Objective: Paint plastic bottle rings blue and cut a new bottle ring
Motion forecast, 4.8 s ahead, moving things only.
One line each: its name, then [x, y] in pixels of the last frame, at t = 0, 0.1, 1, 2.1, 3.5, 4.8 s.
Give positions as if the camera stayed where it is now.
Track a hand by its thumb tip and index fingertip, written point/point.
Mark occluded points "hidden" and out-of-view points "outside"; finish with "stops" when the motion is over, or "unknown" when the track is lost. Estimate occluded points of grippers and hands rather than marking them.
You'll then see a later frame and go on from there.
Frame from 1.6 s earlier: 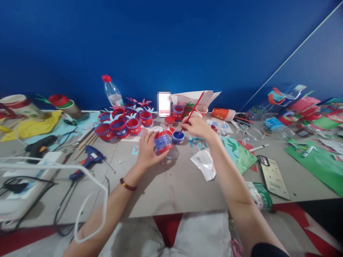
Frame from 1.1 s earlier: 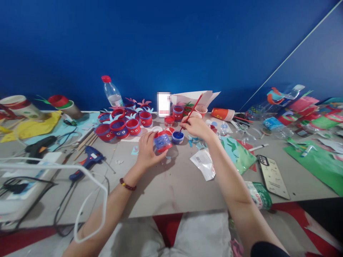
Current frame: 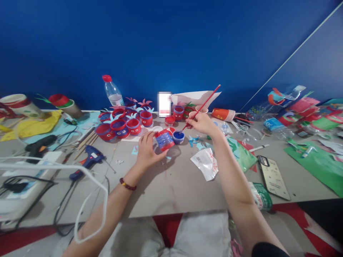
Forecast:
red and blue painted plastic bottle ring: [165, 141] [165, 141] [169, 145] stops
long red paintbrush: [199, 110] [203, 108] [208, 135] [222, 141] [219, 153] [225, 158]
left hand: [167, 149]/[158, 133] [167, 149]/[159, 134] [169, 153]/[166, 134] [170, 156]/[168, 136] stops
right hand: [185, 121]/[188, 126] [186, 118]/[190, 122] [196, 133]/[193, 137] [199, 135]/[196, 138] [193, 142]/[189, 143] [196, 145]/[190, 147]

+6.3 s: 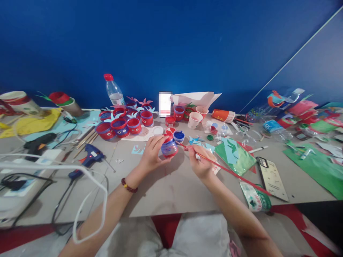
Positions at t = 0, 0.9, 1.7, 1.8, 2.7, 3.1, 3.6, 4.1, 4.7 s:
long red paintbrush: [217, 165] [217, 163] [210, 167] [211, 163] [208, 173] [210, 171] [208, 177] [210, 167] [209, 166]
right hand: [191, 148]/[186, 149] [189, 149]/[185, 150] [182, 154]/[177, 156] [184, 152]/[179, 155] [181, 158]/[175, 159] [185, 153]/[180, 154] [180, 159]/[176, 159] [183, 153]/[179, 156] [185, 150]/[183, 153]

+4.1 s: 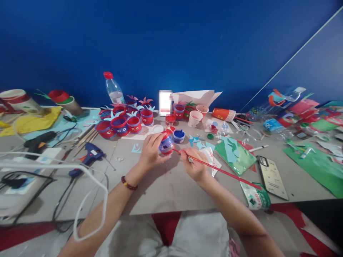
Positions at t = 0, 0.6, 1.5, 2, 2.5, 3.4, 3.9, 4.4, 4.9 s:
long red paintbrush: [210, 166] [209, 165] [208, 166] [213, 159] [212, 160] [207, 178] [209, 177] [217, 167] [210, 179]
right hand: [183, 151]/[179, 154] [186, 149]/[183, 151] [179, 154]/[175, 155] [187, 148]/[184, 150] [182, 152]/[177, 153] [182, 155]/[179, 155] [180, 158]/[174, 158] [189, 149]/[183, 151] [181, 158]/[178, 158]

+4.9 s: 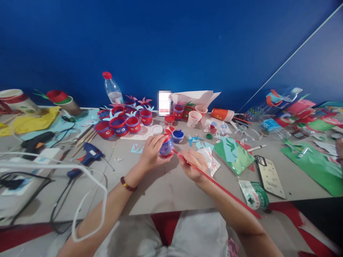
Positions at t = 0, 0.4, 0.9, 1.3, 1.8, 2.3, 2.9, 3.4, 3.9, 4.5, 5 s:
long red paintbrush: [209, 178] [210, 171] [213, 165] [219, 159] [206, 182] [207, 180] [206, 179] [206, 180] [212, 174] [215, 152] [213, 156]
left hand: [171, 153]/[169, 136] [170, 152]/[167, 134] [169, 152]/[168, 135] [169, 151]/[167, 134] [169, 150]/[165, 133] [168, 150]/[164, 132] [169, 149]/[164, 133] [168, 149]/[165, 133] [170, 148]/[165, 133] [168, 148]/[162, 131] [168, 148]/[162, 131]
right hand: [180, 157]/[177, 157] [179, 156]/[175, 158] [182, 154]/[179, 155] [187, 150]/[184, 151] [174, 163]/[173, 157] [175, 162]/[174, 157] [175, 161]/[174, 156] [174, 162]/[173, 157] [180, 156]/[179, 153] [187, 147]/[182, 150] [185, 149]/[180, 150]

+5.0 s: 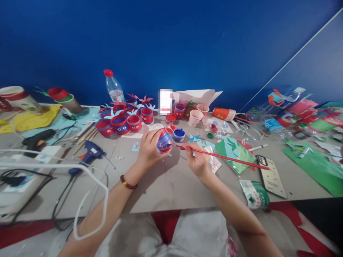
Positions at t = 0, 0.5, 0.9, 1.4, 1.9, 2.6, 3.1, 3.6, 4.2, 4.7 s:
red and blue painted plastic bottle ring: [165, 142] [164, 142] [165, 141] [165, 141] [165, 139] [168, 146] stops
long red paintbrush: [214, 155] [211, 170] [213, 163] [214, 162] [221, 168] [222, 134] [242, 100] [228, 108] [221, 110] [229, 109]
left hand: [169, 147]/[164, 130] [169, 147]/[164, 130] [171, 148]/[164, 131] [171, 148]/[163, 130] [169, 147]/[162, 130] [163, 143]/[165, 134] [164, 147]/[168, 138] [162, 146]/[166, 138] stops
right hand: [187, 148]/[181, 149] [181, 155]/[176, 155] [183, 153]/[178, 153] [188, 148]/[183, 149] [192, 156]/[184, 153] [216, 126]/[209, 131] [219, 98]/[220, 104] [211, 107]/[211, 111] [207, 108]/[207, 113] [212, 106]/[211, 111]

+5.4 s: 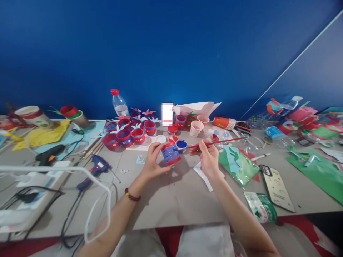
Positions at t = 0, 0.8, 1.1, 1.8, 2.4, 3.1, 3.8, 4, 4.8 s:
long red paintbrush: [213, 143] [218, 174] [218, 165] [218, 182] [223, 168] [221, 184] [225, 176] [223, 172] [222, 172]
right hand: [200, 140]/[200, 144] [189, 160]/[186, 161] [188, 159]/[186, 161] [189, 161]/[187, 163] [193, 158]/[191, 159] [192, 161]/[188, 162] [193, 160]/[189, 161] [195, 156]/[192, 157] [192, 160]/[187, 162]

